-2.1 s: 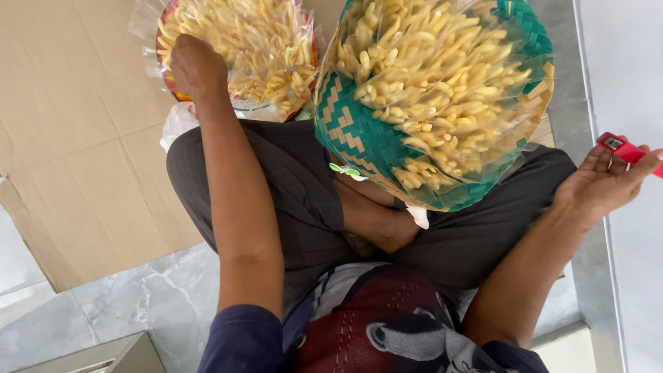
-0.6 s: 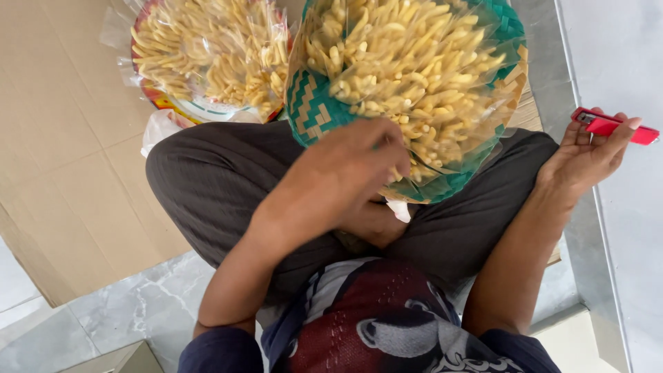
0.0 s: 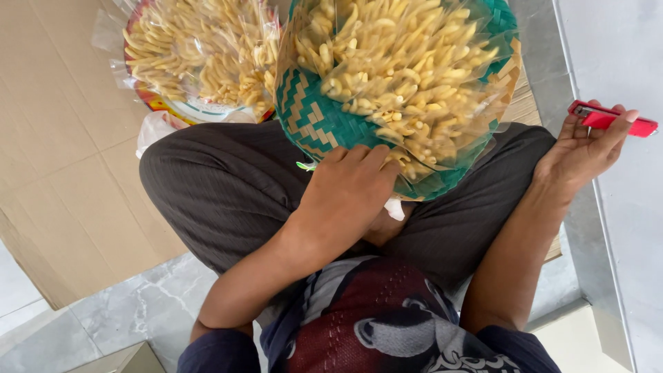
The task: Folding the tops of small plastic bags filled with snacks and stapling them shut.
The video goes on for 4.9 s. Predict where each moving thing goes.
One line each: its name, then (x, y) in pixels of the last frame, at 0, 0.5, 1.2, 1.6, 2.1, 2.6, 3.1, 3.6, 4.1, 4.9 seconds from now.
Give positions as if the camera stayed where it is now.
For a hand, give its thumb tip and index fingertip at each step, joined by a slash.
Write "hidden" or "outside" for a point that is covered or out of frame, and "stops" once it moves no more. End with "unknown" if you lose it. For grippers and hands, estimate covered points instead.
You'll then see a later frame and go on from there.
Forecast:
red stapler: (613, 118) (614, 117) (622, 110) (551, 130) (520, 126) (514, 127) (497, 140) (492, 146) (514, 110) (497, 135)
small clear snack bag: (404, 164) (401, 148) (425, 114) (430, 136) (425, 146) (423, 146) (417, 154) (417, 152) (431, 141) (426, 155)
left hand: (378, 180)/(384, 180) (400, 164)/(384, 143) (397, 105)/(402, 76) (406, 143)/(402, 115) (406, 155)/(402, 122) (406, 154)/(403, 127) (427, 172)/(427, 116) (415, 158)/(417, 123) (409, 157)/(420, 126) (407, 177)/(422, 139)
right hand: (636, 117)/(614, 109) (635, 117)/(615, 108) (648, 113)/(637, 98) (525, 184)/(612, 99) (485, 161)/(547, 86) (466, 151)/(529, 88) (435, 161)/(498, 107) (430, 157)/(499, 109) (481, 128)/(532, 78) (448, 171)/(522, 100)

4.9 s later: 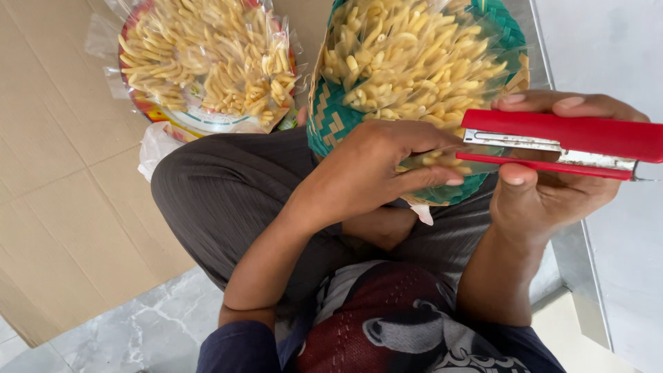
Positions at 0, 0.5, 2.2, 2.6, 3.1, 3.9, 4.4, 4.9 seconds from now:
red stapler: (561, 143) (551, 150) (601, 108) (591, 131) (593, 130) (592, 130) (596, 130) (598, 129)
small clear snack bag: (437, 161) (429, 159) (204, 38) (221, 50) (240, 57) (246, 60) hidden hidden
left hand: (455, 184)/(465, 147) (462, 180)/(474, 116) (201, 56)/(197, 46) (202, 77)/(206, 61) (219, 82)/(232, 70) (233, 77)/(244, 77) (222, 45)/(223, 23) (417, 218)/(421, 196)
right hand: (512, 178)/(583, 111) (501, 181)/(560, 120) (626, 123)/(625, 107) (614, 135)/(601, 123) (617, 134)/(598, 118) stops

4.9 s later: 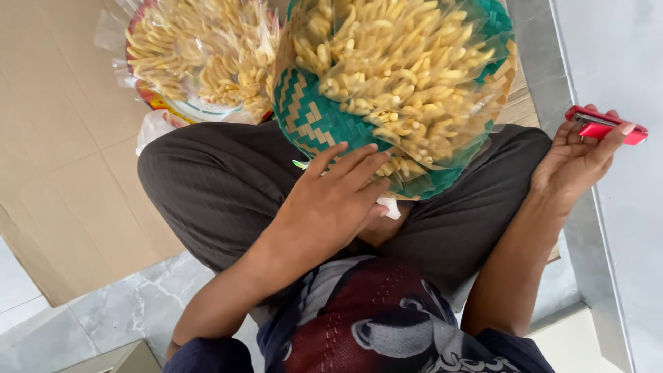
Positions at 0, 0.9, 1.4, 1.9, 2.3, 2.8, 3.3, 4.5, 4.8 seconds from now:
red stapler: (607, 125) (606, 126) (614, 102) (529, 107) (511, 129) (501, 135) (480, 148) (527, 108) (501, 117)
small clear snack bag: (399, 167) (352, 68) (374, 85) (398, 142) (407, 148) (413, 142) (407, 156) (418, 142) (415, 146)
left hand: (381, 210)/(384, 188) outside/(333, 14) (386, 90)/(376, 54) (396, 140)/(404, 67) (395, 148)/(407, 83) (399, 152)/(410, 94) (411, 159)/(416, 113) (406, 148)/(420, 127) (413, 156)/(424, 128)
right hand: (628, 132)/(609, 113) (629, 132)/(608, 114) (646, 118)/(652, 91) (507, 159)/(578, 68) (472, 167)/(546, 91) (455, 170)/(526, 94) (426, 167)/(497, 107) (522, 151)/(579, 78) (464, 159)/(528, 81)

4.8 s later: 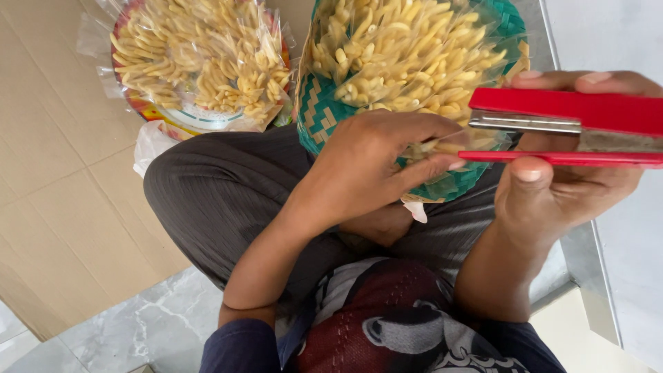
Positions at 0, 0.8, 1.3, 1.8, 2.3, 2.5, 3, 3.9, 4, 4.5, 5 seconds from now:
red stapler: (568, 125) (547, 137) (540, 147) (576, 113) (601, 117) (606, 119) (594, 120) (601, 121) stops
small clear snack bag: (435, 148) (426, 154) (435, 145) (446, 141) (199, 21) (203, 37) (219, 52) (226, 52) (224, 51) hidden hidden
left hand: (456, 163)/(464, 134) (465, 172)/(469, 115) (463, 160)/(469, 119) (445, 155)/(451, 131) (194, 14)/(180, 14) (192, 45)/(183, 42) (204, 75)/(213, 63) (224, 81)/(234, 78) (221, 86)/(231, 75) (278, 86)/(279, 65) (434, 210)/(430, 189)
right hand: (530, 167)/(592, 89) (506, 162)/(550, 104) (497, 162)/(558, 111) (584, 150)/(627, 79) unknown

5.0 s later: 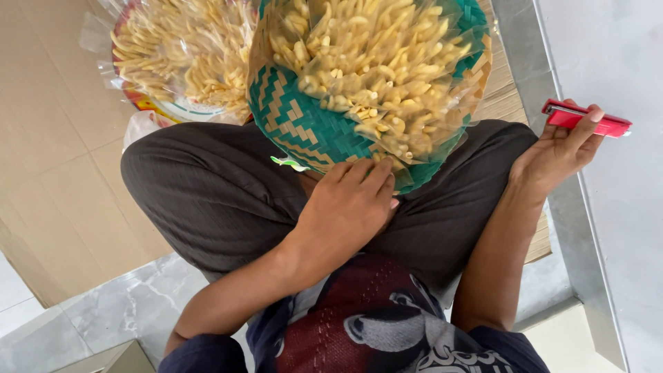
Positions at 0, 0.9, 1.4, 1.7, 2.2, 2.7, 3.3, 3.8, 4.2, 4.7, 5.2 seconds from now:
red stapler: (587, 118) (586, 118) (586, 122) (587, 94) (473, 140) (454, 128) (431, 142) (458, 122) (450, 125) (453, 118) (548, 126)
small clear snack bag: (387, 161) (356, 120) (336, 100) (347, 119) (362, 138) (368, 139) (361, 145) (376, 134) (379, 137) (377, 137) (396, 168)
left hand: (391, 200)/(387, 180) (370, 90)/(344, 96) (335, 98)/(333, 60) (344, 120)/(335, 28) (355, 147)/(354, 73) (359, 150)/(357, 82) (363, 148)/(364, 108) (362, 142)/(373, 118) (370, 152)/(373, 122) (365, 143)/(370, 119) (370, 177)/(372, 163)
right hand: (600, 117)/(589, 110) (598, 114)/(590, 109) (598, 119)/(591, 115) (620, 114)/(639, 82) (445, 195)/(528, 105) (404, 167)/(485, 86) (370, 161)/(434, 104) (416, 156)/(483, 85) (407, 160)/(478, 85) (409, 142)/(474, 82) (555, 158)/(593, 99)

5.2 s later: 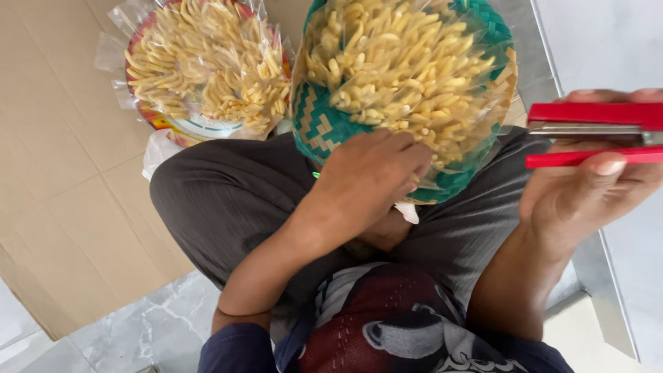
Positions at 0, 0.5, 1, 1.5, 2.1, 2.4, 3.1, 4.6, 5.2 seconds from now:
red stapler: (597, 133) (562, 150) (494, 217) (513, 239) (525, 235) (548, 197) (597, 142) (567, 130) (567, 129)
small clear snack bag: (425, 176) (416, 155) (402, 163) stops
small green staple box: hidden hidden hidden hidden hidden hidden (285, 124) hidden (301, 155)
left hand: (406, 186)/(413, 173) (427, 193)/(435, 182) (467, 230)/(457, 206) (479, 259)/(470, 239) (454, 265)/(447, 242) (367, 255)/(373, 220) (309, 162)/(300, 138) (291, 129)/(294, 132) (312, 169)/(290, 144)
right hand: (609, 162)/(639, 105) (550, 171)/(582, 131) (489, 230)/(509, 206) (555, 255)/(537, 217) (567, 241)/(560, 212) (600, 212)/(594, 183) (618, 164)/(621, 134) (590, 144)/(586, 124) (588, 141)/(582, 122)

